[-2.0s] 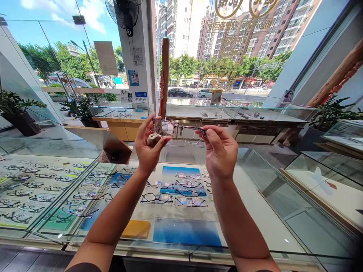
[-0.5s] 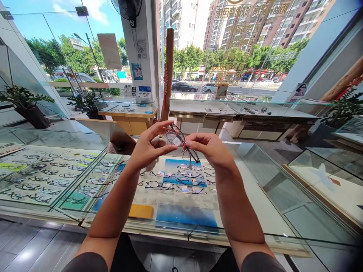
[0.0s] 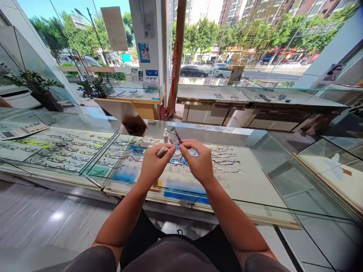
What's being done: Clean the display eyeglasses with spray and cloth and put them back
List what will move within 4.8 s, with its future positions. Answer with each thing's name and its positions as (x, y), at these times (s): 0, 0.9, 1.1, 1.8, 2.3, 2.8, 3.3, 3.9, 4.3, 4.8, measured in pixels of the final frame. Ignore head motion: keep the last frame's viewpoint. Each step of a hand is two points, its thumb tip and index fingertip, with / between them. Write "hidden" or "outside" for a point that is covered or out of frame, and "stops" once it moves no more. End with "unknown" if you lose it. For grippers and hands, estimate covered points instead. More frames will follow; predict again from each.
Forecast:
thin metal eyeglasses with dark temples: (176, 141) (180, 167) (182, 167) (182, 166) (179, 143) (173, 145) (166, 148) (166, 148) (166, 148) hidden
thin metal eyeglasses with red temples: hidden hidden hidden hidden hidden hidden hidden (147, 152) (147, 149) (187, 128)
beige cleaning cloth: (161, 153) (158, 179) (160, 182) (170, 167) hidden hidden hidden hidden (122, 166) (174, 145)
left hand: (177, 149)/(175, 152) (184, 169)/(176, 171) (184, 169)/(177, 171) (186, 170)/(179, 174) (173, 143)/(173, 144) (171, 145)/(172, 145) (164, 140)/(163, 140) (140, 160)/(141, 159) (145, 153)/(142, 154) (186, 129)/(182, 132)
right hand: (181, 146)/(179, 149) (182, 171)/(188, 170) (184, 170)/(191, 170) (181, 169)/(187, 170) (201, 178)/(216, 189) (201, 180)/(216, 191) (208, 180)/(220, 194) (209, 179)/(221, 194) (210, 177)/(221, 193) (199, 133)/(209, 147)

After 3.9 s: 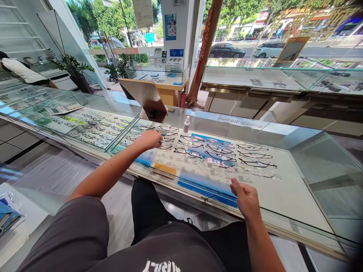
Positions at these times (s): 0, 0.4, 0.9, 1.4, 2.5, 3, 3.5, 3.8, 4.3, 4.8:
thin metal eyeglasses with red temples: (164, 139) (165, 136) (214, 118) (210, 127) (211, 131) (218, 129) (201, 123) (215, 125) (223, 125) (232, 127)
beige cleaning cloth: hidden (141, 149) (201, 135) (199, 135) (200, 138) (200, 138) (197, 136) (198, 137) (199, 144) (204, 153)
left hand: (158, 146)/(158, 146) (163, 140)/(160, 141) (214, 119)/(207, 122) (211, 126)/(206, 129) (213, 131)/(210, 133) (213, 131)/(209, 133) (205, 121)/(202, 124) (209, 126)/(207, 129) (208, 124)/(207, 125) (204, 133)/(205, 124)
right hand: (231, 178)/(243, 197) (233, 177)/(243, 195) (231, 125)/(239, 143) (211, 132)/(210, 135) (218, 130)/(237, 122) (224, 133)/(238, 119) (224, 139)/(224, 125) (210, 136)/(212, 127) (212, 132)/(212, 127) (224, 127)/(225, 123)

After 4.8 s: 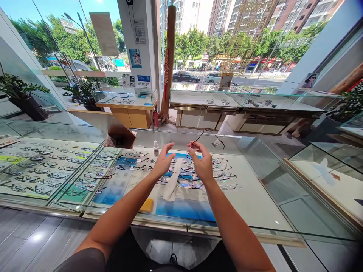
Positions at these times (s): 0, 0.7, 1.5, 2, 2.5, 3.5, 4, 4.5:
thin metal eyeglasses with red temples: (196, 146) (189, 145) (175, 151) (184, 147) (190, 144) (191, 145) (194, 143) (194, 138)
beige cleaning cloth: (173, 180) (173, 180) (173, 180) (173, 180) (173, 180) (173, 180) (171, 183) (170, 159)
small clear spray bottle: (156, 149) (160, 141) (167, 151) (172, 156) hidden (161, 143) stops
left hand: (174, 154)/(173, 145) (164, 141)/(165, 142) (170, 145)/(168, 155) (179, 155)/(174, 159) unknown
right hand: (189, 148)/(190, 143) (183, 152)/(181, 149) (175, 160)/(170, 159) (183, 152)/(178, 150) (189, 147)/(185, 145) (190, 145)/(185, 144) (193, 143)/(188, 142) (194, 137)/(189, 138)

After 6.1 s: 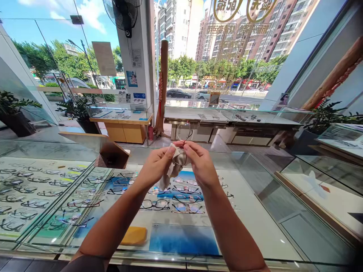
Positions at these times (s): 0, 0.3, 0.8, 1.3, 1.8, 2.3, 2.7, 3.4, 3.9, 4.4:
thin metal eyeglasses with red temples: (183, 141) (184, 141) (183, 141) (185, 140) (184, 141) (183, 143) (183, 143) (183, 143) (173, 153) (171, 151)
beige cleaning cloth: (174, 164) (170, 166) (172, 164) (175, 165) (176, 164) (172, 167) (175, 170) (174, 170) (163, 161) (162, 163)
left hand: (178, 147)/(178, 161) (178, 149)/(176, 162) (181, 151)/(181, 160) (185, 158)/(183, 162) (188, 157)/(187, 147) (184, 151)/(184, 153) (184, 151)/(186, 158) (180, 149)/(183, 158) (163, 137)/(166, 151) (170, 143)/(171, 144)
right hand: (183, 144)/(175, 144) (183, 145)/(176, 145) (184, 143)/(175, 143) (186, 143)/(177, 143) (184, 145)/(176, 142) (184, 146)/(174, 144) (181, 145)/(176, 146) (183, 144)/(176, 146) (171, 154)/(167, 159) (170, 153)/(168, 159)

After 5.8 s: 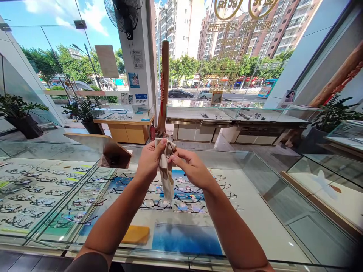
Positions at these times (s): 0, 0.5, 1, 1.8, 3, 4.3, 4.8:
thin metal eyeglasses with red temples: (171, 153) (175, 152) (171, 152) (172, 150) (184, 153) (177, 142) (179, 141)
beige cleaning cloth: (166, 166) (167, 163) (165, 161) (167, 158) (161, 154) (148, 148) (150, 148)
left hand: (167, 138)/(170, 149) (170, 149)/(172, 149) (177, 150)/(173, 149) (177, 149)/(175, 142) (182, 160)/(175, 139) (170, 147)/(157, 135) (170, 146)/(160, 134)
right hand: (170, 156)/(171, 166) (177, 154)/(176, 164) (172, 158)/(171, 168) (174, 154)/(172, 164) (189, 154)/(188, 165) (188, 151)/(196, 137) (190, 148)/(197, 135)

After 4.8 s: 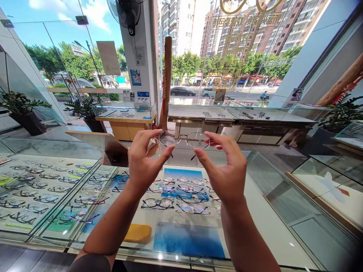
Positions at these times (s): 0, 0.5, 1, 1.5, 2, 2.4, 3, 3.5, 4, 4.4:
left hand: (174, 145)/(163, 132) (173, 145)/(163, 132) (173, 143)/(162, 128) (172, 143)/(157, 131) (171, 142)/(155, 133) (173, 143)/(159, 132) (173, 143)/(159, 135) (173, 145)/(162, 136) (173, 146)/(157, 135) (173, 144)/(159, 135)

